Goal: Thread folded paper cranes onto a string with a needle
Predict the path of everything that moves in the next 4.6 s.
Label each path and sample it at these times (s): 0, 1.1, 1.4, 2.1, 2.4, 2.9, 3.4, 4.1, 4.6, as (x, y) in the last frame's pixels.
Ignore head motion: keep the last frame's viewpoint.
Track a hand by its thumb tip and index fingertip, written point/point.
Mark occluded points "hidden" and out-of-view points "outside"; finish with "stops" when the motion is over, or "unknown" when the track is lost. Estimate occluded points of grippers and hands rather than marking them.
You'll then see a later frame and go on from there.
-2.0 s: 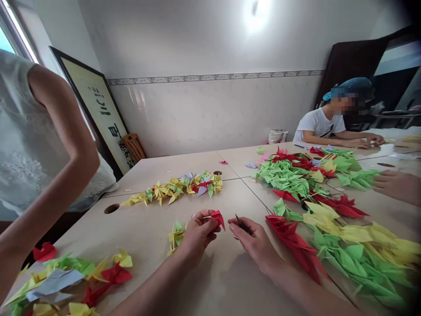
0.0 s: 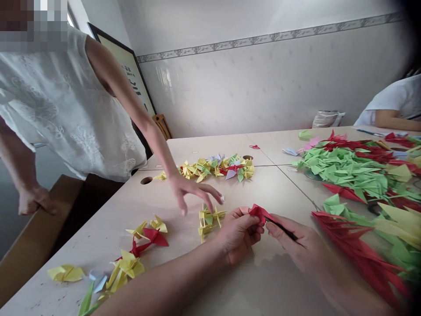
black thread snips: (284, 230) (282, 227) (282, 227) (284, 217) (290, 218) (274, 231) (283, 216) (278, 221) (277, 220)
red paper crane: (260, 213) (261, 213) (261, 212) (256, 207) (258, 214) (262, 236) (233, 223) (133, 212) (135, 209)
left hand: (264, 219)/(257, 215) (262, 218)/(256, 214) (261, 217)/(255, 213) (253, 207)/(249, 210) (248, 215)/(253, 217) (248, 227)/(259, 224) (227, 226)/(236, 230) (144, 203)/(146, 198) (199, 173)/(203, 174)
right hand: (266, 225)/(257, 215) (269, 221)/(259, 222) (270, 220)/(257, 218) (274, 216)/(266, 211) (279, 216)/(271, 205) (265, 228)/(257, 220) (272, 214)/(270, 212) (266, 219)/(262, 218) (267, 217)/(263, 222)

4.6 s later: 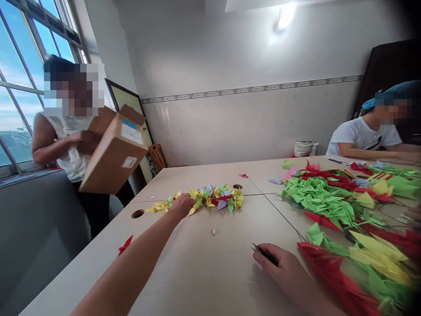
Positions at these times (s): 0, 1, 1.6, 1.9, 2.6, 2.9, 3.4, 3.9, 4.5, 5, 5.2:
black thread snips: (266, 255) (258, 265) (259, 263) (258, 270) (259, 267) (254, 272) (255, 280) (255, 282) (254, 282) (254, 278) (256, 268)
yellow paper crane: (191, 209) (233, 253) (232, 252) (242, 272) (233, 255) (234, 257) (226, 265) (149, 250) (146, 252) (144, 253) (143, 254)
green paper crane: hidden hidden hidden hidden hidden hidden hidden hidden hidden (192, 198) (213, 222)
left hand: (193, 206)/(197, 206) (229, 246)/(225, 250) (229, 245)/(224, 249) (239, 262)/(237, 267) (230, 252)/(226, 241) (232, 262)/(232, 255) (223, 263)/(229, 250) (143, 251)/(153, 248) (194, 202)/(195, 197) (194, 203)/(196, 196) (213, 223)/(215, 221)
right hand: (256, 252)/(254, 258) (248, 262)/(248, 271) (248, 261)/(247, 268) (244, 268)/(244, 272) (246, 267)/(244, 273) (244, 272)/(242, 283) (244, 279)/(242, 285) (245, 285)/(239, 280) (246, 289)/(241, 287) (244, 285)/(244, 288) (248, 270)/(244, 274)

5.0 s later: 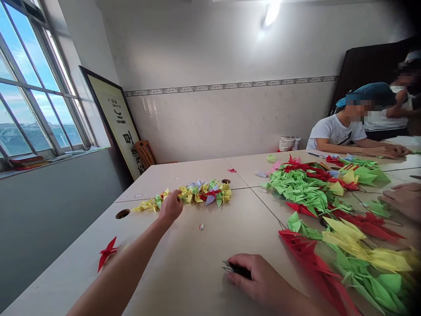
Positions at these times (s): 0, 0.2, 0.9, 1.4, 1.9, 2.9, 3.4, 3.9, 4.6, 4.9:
black thread snips: (238, 269) (241, 260) (240, 263) (242, 259) (237, 262) (239, 267) (237, 268) (235, 263) (241, 255) (240, 257)
green paper crane: (180, 196) (201, 219) (222, 255) (213, 238) (215, 242) (147, 251) (137, 258) stops
green paper crane: (157, 202) (157, 202) (157, 202) (157, 202) (157, 202) (157, 202) (152, 199) (160, 191) (219, 242) (219, 244)
left hand: (181, 200)/(183, 193) (200, 220)/(202, 217) (226, 258)/(225, 256) (218, 245)/(214, 241) (221, 250)/(215, 245) (142, 252)/(151, 255) (152, 201)/(155, 195) (163, 198)/(162, 199) (220, 242)/(213, 244) (219, 243)/(213, 246)
right hand: (229, 277)/(229, 279) (232, 262)/(229, 266) (229, 261)/(226, 268) (231, 258)/(228, 262) (226, 259)/(222, 265) (228, 270)/(224, 261) (228, 273)/(223, 266) (227, 267)/(225, 269) (230, 253)/(224, 257) (229, 254)/(223, 258)

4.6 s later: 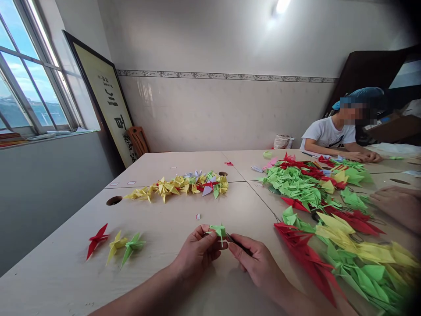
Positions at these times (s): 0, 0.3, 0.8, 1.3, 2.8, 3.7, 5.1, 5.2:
black thread snips: (240, 245) (239, 247) (240, 246) (237, 258) (233, 257) (233, 257) (231, 241) (229, 243)
green paper crane: (218, 232) (219, 234) (215, 233) (216, 239) hidden hidden (142, 233) (142, 233)
yellow paper crane: hidden hidden hidden hidden hidden (170, 188) (221, 237) (219, 237)
left hand: (220, 232)/(211, 234) (218, 233)/(212, 235) (216, 232)/(207, 232) (210, 248)/(212, 244) (174, 188)/(170, 187) (171, 188)/(167, 187) (213, 246)/(225, 241) (212, 248)/(226, 244)
right hand: (229, 243)/(222, 247) (228, 244)/(221, 248) (229, 243)/(227, 252) (230, 255)/(224, 254) (227, 261)/(221, 257) (227, 262)/(222, 260) (234, 246)/(225, 233) (233, 247)/(224, 236)

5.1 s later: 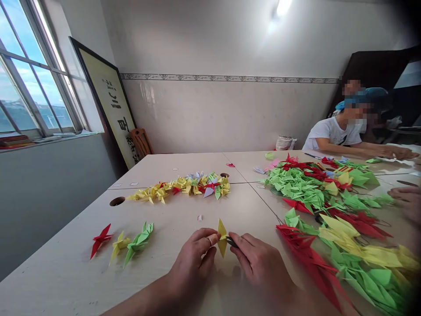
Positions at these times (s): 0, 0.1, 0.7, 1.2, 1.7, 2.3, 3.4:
black thread snips: (232, 242) (230, 244) (244, 253) (244, 256) (240, 259) stops
yellow paper crane: (222, 238) (220, 238) (227, 246) (221, 245) (219, 248) (223, 255) (216, 248)
left hand: (214, 247)/(226, 242) (213, 249)/(227, 245) (221, 267)/(236, 266) (216, 250)/(216, 245) (213, 251)/(218, 244) (215, 256)/(220, 244) (219, 246)/(215, 251)
right hand: (235, 247)/(226, 234) (234, 248)/(225, 237) (230, 247)/(230, 254) (230, 253)/(225, 247) (231, 258)/(227, 262) (231, 260)/(227, 266) (228, 258)/(222, 250)

